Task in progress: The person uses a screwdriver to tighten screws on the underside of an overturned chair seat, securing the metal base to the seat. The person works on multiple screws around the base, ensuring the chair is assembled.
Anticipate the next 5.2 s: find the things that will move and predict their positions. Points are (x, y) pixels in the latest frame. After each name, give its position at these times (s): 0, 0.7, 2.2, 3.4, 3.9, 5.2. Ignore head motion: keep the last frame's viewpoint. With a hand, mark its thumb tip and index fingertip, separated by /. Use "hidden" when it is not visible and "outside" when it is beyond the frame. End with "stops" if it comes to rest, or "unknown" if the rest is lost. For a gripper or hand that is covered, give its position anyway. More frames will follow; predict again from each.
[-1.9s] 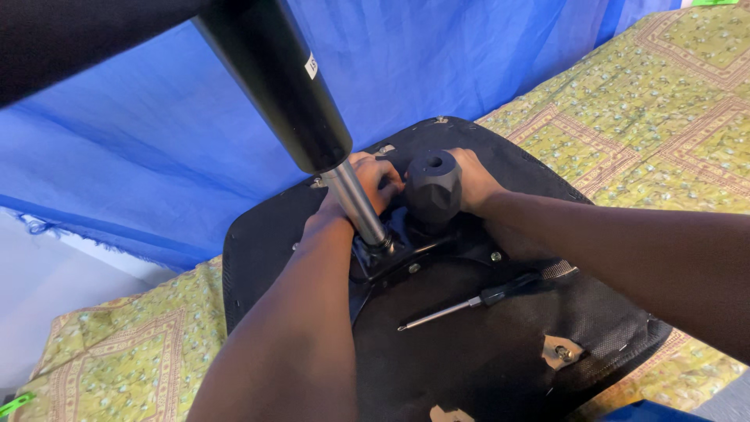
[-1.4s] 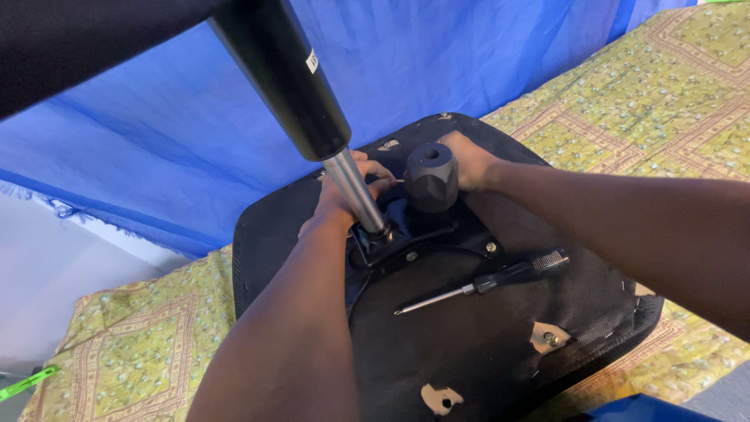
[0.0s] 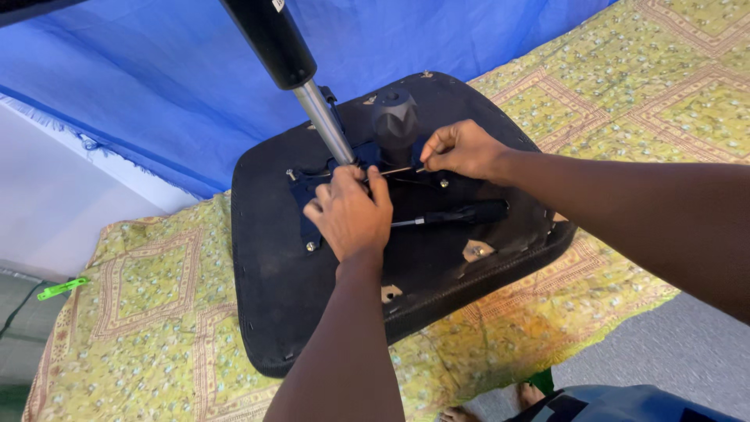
small metal screw: (398, 170) (407, 202) (376, 273) (383, 280) (381, 295) (386, 293)
left hand: (375, 173)/(361, 181) (407, 211)/(399, 201) (377, 285)/(372, 284) (386, 291)/(380, 283) (377, 302)/(375, 295) (394, 300)/(383, 291)
right hand: (428, 166)/(425, 163) (412, 197)/(411, 193) (384, 270)/(375, 257) (392, 281)/(387, 271) (394, 298)/(386, 289) (431, 174)/(433, 150)

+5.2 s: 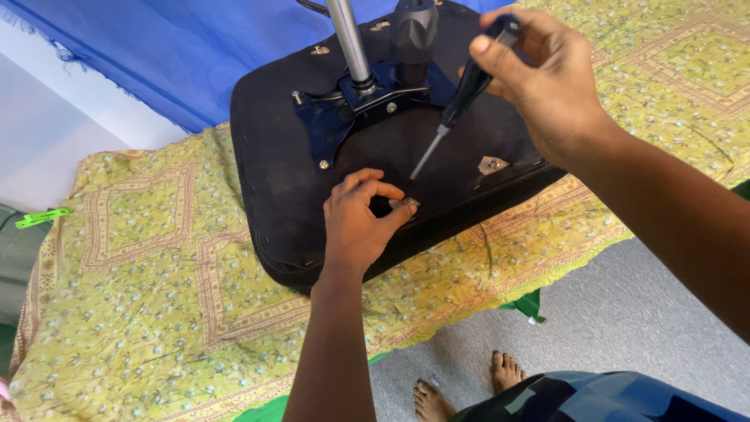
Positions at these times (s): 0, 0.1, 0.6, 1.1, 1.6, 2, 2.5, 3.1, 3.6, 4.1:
black-handled screwdriver: (458, 105) (459, 100) (439, 120) (426, 124) (422, 123) (410, 125) (417, 151) (436, 146) (407, 134) (408, 130)
right hand: (479, 47)/(478, 28) (485, 29)/(472, 16) (451, 67)/(444, 25) (425, 79)/(413, 42) (433, 37)/(418, 104) (405, 32)/(396, 80) (419, 56)/(417, 142) (459, 39)/(440, 106) (427, 46)/(387, 92) (410, 50)/(401, 75)

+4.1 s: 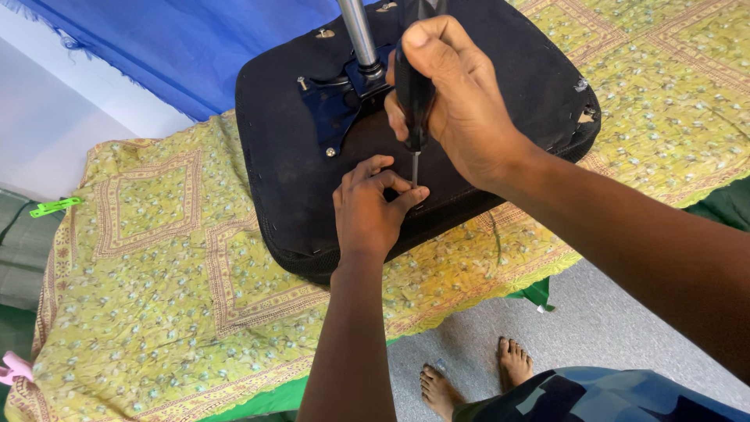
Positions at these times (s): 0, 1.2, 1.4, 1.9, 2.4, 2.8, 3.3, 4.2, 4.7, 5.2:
black-handled screwdriver: (415, 115) (418, 111) (405, 112) (418, 119) (425, 113) (412, 107) (403, 99) (421, 111) (401, 99) (409, 105)
small metal screw: (415, 189) (417, 187) (416, 189) (415, 191) (415, 194) (414, 192) (414, 193) (399, 171) (399, 164) (396, 161)
left hand: (426, 195)/(410, 196) (427, 192)/(408, 196) (427, 193)/(410, 198) (425, 194)/(410, 199) (426, 193)/(407, 197) (427, 193)/(405, 201) (423, 196)/(403, 196) (422, 160)/(410, 159) (417, 130)/(403, 135) (412, 133)/(425, 120)
right hand: (417, 29)/(408, 57) (442, 7)/(407, 69) (408, 28)/(396, 55) (448, 28)/(415, 64) outside/(438, 83) (412, 2)/(411, 44) (386, 3)/(393, 45) (416, 8)/(422, 64) (387, 2)/(376, 29) (394, 29)/(394, 65)

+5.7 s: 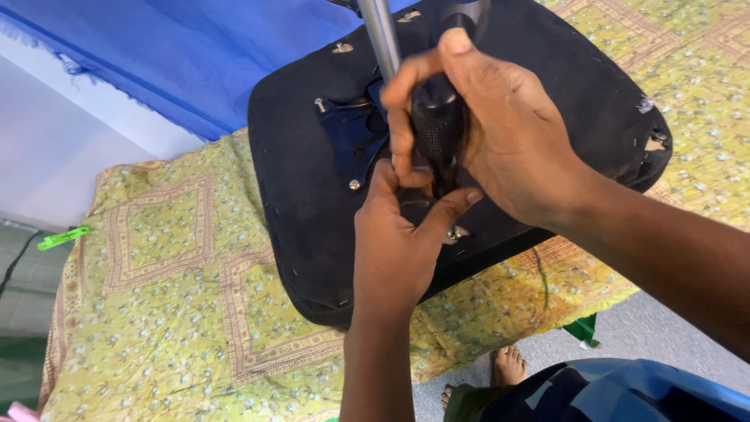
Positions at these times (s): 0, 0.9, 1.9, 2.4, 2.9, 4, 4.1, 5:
black-handled screwdriver: (442, 161) (447, 166) (459, 168) (469, 165) (466, 169) (462, 174) (463, 173) (487, 167)
small metal screw: (451, 234) (454, 238) (474, 244) (479, 247) (477, 247) (488, 256) (487, 254) hidden
left hand: (475, 189)/(434, 186) (479, 176)/(445, 175) (479, 160)/(461, 98) (466, 177)/(450, 103) (489, 172)/(440, 164) (494, 188)/(462, 188) (491, 187)/(464, 182) (505, 182)/(471, 179)
right hand: (469, 42)/(402, 105) (446, 147)/(426, 69) (454, 143)/(442, 69) (472, 135)/(455, 73) (473, 124)/(448, 83) (460, 123)/(428, 86) (460, 123)/(428, 86) (524, 69)/(497, 105)

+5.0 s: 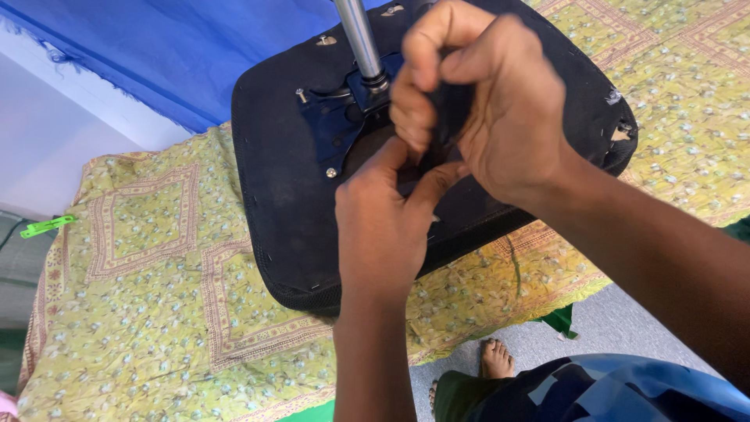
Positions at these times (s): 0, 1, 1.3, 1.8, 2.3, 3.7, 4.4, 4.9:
black-handled screwdriver: (439, 147) (494, 143) (470, 125) (470, 121) (476, 143) (467, 152) (416, 151) (450, 142)
left hand: (461, 163)/(431, 161) (494, 176)/(492, 145) (467, 165)/(468, 153) (464, 169)/(461, 169) (459, 190)/(458, 181) (426, 229)/(426, 215) stops
right hand: (464, 51)/(440, 85) (538, 35)/(537, 96) (509, 7)/(492, 41) (548, 16)/(490, 53) (546, 14)/(504, 112) (498, 18)/(481, 121) (377, 55)/(392, 115) (492, 23)/(421, 76)

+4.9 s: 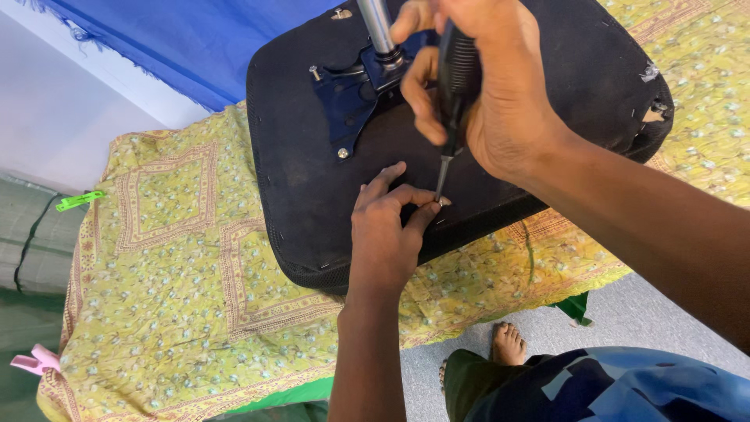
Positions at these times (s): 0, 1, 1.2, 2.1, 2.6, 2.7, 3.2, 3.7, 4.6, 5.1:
black-handled screwdriver: (454, 117) (436, 116) (422, 113) (424, 112) (427, 114) (420, 116) (420, 117) (446, 113) (434, 115) (438, 115)
right hand: outside/(426, 48) outside/(404, 83) outside/(402, 80) (425, 29)/(408, 60) (460, 27)/(404, 82) (443, 53)/(386, 89) (429, 11)/(402, 106) outside/(439, 81) (432, 31)/(407, 74) (475, 41)/(409, 119)

